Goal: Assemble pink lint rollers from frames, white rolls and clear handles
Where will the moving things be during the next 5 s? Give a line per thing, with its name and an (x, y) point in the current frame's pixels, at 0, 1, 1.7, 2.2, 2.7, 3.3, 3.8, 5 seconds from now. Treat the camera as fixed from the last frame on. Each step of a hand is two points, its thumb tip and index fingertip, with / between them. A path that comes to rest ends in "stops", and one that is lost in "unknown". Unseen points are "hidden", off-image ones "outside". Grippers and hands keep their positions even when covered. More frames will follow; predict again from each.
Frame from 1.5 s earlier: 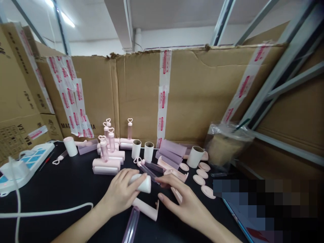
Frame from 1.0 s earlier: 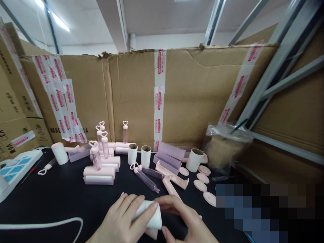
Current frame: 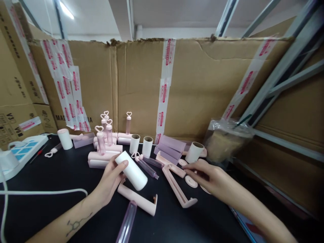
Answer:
white paper roll: (132, 170) (146, 183) (132, 165) (131, 158) stops
pink roller frame: (137, 200) (137, 200) (137, 200) (137, 200) (137, 200) (151, 190) (158, 202) (152, 200)
clear handle with heart loop: (127, 223) (127, 223) (127, 223) (127, 223) (133, 213) (137, 188) hidden (138, 205)
clear screwdriver: hidden hidden hidden hidden (223, 171) (249, 165) (202, 207) hidden
pink oval end cap: (189, 170) (199, 175) stops
pink oval end cap: hidden (168, 191) (199, 166) (192, 167) stops
left hand: (127, 160)/(125, 156) (142, 186)/(134, 173) (135, 167)/(129, 153) (135, 159)/(132, 145) (138, 218)/(128, 211) (142, 198)/(141, 191) (148, 211)/(157, 196) (153, 219)/(151, 213)
right hand: (186, 174)/(181, 174) (169, 198)/(160, 180) (201, 165)/(202, 166) (197, 168)/(194, 168) (239, 173)/(230, 174) (231, 164)/(232, 163) (194, 205)/(187, 204) unknown

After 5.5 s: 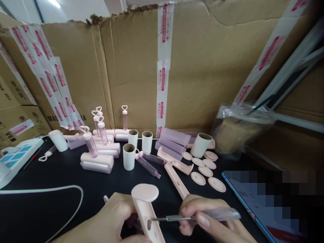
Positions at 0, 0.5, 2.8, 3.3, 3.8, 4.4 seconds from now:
pink roller frame: (147, 217) (150, 209) (154, 155) stops
clear handle with heart loop: (132, 221) (128, 217) (135, 191) stops
white paper roll: (96, 166) (96, 166) (96, 166) (96, 166) (98, 171) (184, 225)
pink roller frame: (97, 159) (97, 159) (97, 159) (97, 159) (96, 163) outside
clear handle with heart loop: (90, 143) (90, 143) (90, 143) (90, 143) (91, 150) outside
translucent purple cover: (96, 168) (96, 168) (96, 168) (96, 168) (98, 174) (179, 211)
left hand: outside/(149, 229) (149, 229)/(147, 221) (148, 213)/(151, 193) (96, 153)/(90, 149) (94, 172)/(92, 159) (147, 219)/(163, 231)

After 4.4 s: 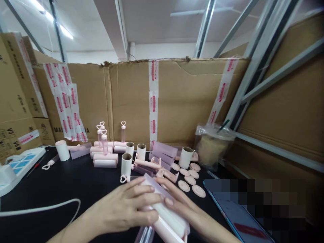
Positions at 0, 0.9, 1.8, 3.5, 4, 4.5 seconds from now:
white paper roll: (167, 213) (156, 198) (152, 184) (145, 218) (151, 236) (154, 229)
pink roller frame: (161, 227) (145, 202) (142, 192) (152, 206) (158, 224) (163, 218)
clear handle with heart loop: (145, 235) (120, 216) (118, 217) hidden hidden hidden
translucent purple cover: (163, 200) hidden (163, 153) stops
left hand: (141, 206)/(151, 213) (142, 202)/(144, 186) (140, 190)/(141, 181) (155, 233)/(147, 212) outside/(151, 230) outside/(156, 227)

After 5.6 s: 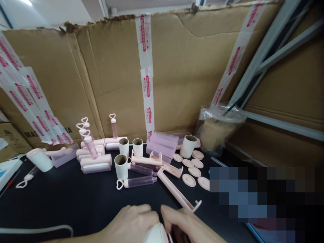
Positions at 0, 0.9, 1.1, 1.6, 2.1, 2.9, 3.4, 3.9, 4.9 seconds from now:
white paper roll: (156, 235) (123, 194) (127, 204) (136, 218) (138, 221) (117, 192) (142, 201) (133, 196) (106, 172)
pink roller frame: (170, 238) (125, 242) outside stops
pink oval end cap: hidden (135, 190) (138, 202) (150, 217) (156, 220) (192, 166) hidden hidden hidden
pink oval end cap: hidden hidden hidden hidden hidden hidden (164, 198) (175, 197) (194, 172)
left hand: outside/(156, 234) (127, 200)/(125, 180) (131, 212)/(133, 192) (140, 226)/(144, 206) (140, 228)/(143, 207) (102, 179)/(109, 177) (126, 211)/(122, 199) (113, 199)/(114, 187) outside

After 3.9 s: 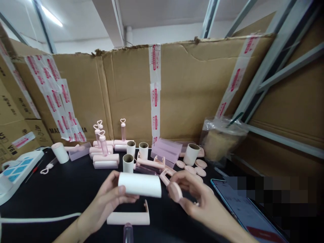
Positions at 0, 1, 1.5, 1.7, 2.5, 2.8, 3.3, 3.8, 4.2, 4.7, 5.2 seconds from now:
clear screwdriver: (220, 171) (220, 171) (228, 175) (226, 174) (190, 192) (178, 203) (186, 212) (185, 214) (183, 215) (184, 216) (178, 213)
white paper roll: (140, 185) (116, 167) stops
pink roller frame: (129, 218) (129, 218) (129, 216) (132, 215) (147, 217) (146, 225) (144, 224) (144, 228) (143, 228) (140, 228) (140, 227)
clear handle with heart loop: (128, 234) (129, 238) (117, 218) (116, 216) (127, 215) hidden hidden hidden hidden (123, 224) (123, 223)
pink oval end cap: (175, 192) (195, 177) stops
left hand: (124, 184)/(125, 177) (129, 228)/(115, 236) (120, 222)/(120, 215) (122, 218)/(123, 210) (140, 217)/(144, 212) (141, 235)/(148, 212) (140, 238)/(147, 223) outside/(146, 228) outside/(144, 230) outside/(143, 232) outside/(141, 226)
right hand: (185, 197)/(175, 182) (227, 169)/(225, 173) (232, 180)/(235, 186) (229, 171)/(234, 182) (201, 169)/(197, 175) (179, 198)/(179, 195) (189, 214)/(188, 215) (189, 215)/(188, 216) (191, 216)/(189, 217) (191, 216)/(189, 216) (182, 214)/(184, 219)

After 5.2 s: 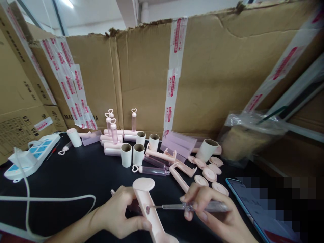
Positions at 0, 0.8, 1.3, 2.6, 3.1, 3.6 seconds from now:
clear screwdriver: (191, 207) (227, 201) (185, 202) (255, 166) (252, 171) hidden
pink roller frame: (151, 213) (156, 196) (175, 200) (177, 198) stops
clear handle with heart loop: (133, 207) (140, 199) (153, 200) (143, 180) (147, 179) (142, 181)
left hand: (153, 228)/(150, 212) (159, 208)/(153, 195) (144, 201)/(155, 198) (140, 179)/(142, 177) (141, 183)/(147, 177) (141, 181)/(145, 179)
right hand: (197, 209)/(198, 213) (204, 197)/(202, 202) (178, 202)/(185, 210) (251, 168)/(252, 170) (248, 166)/(251, 167) (148, 133)/(149, 127)

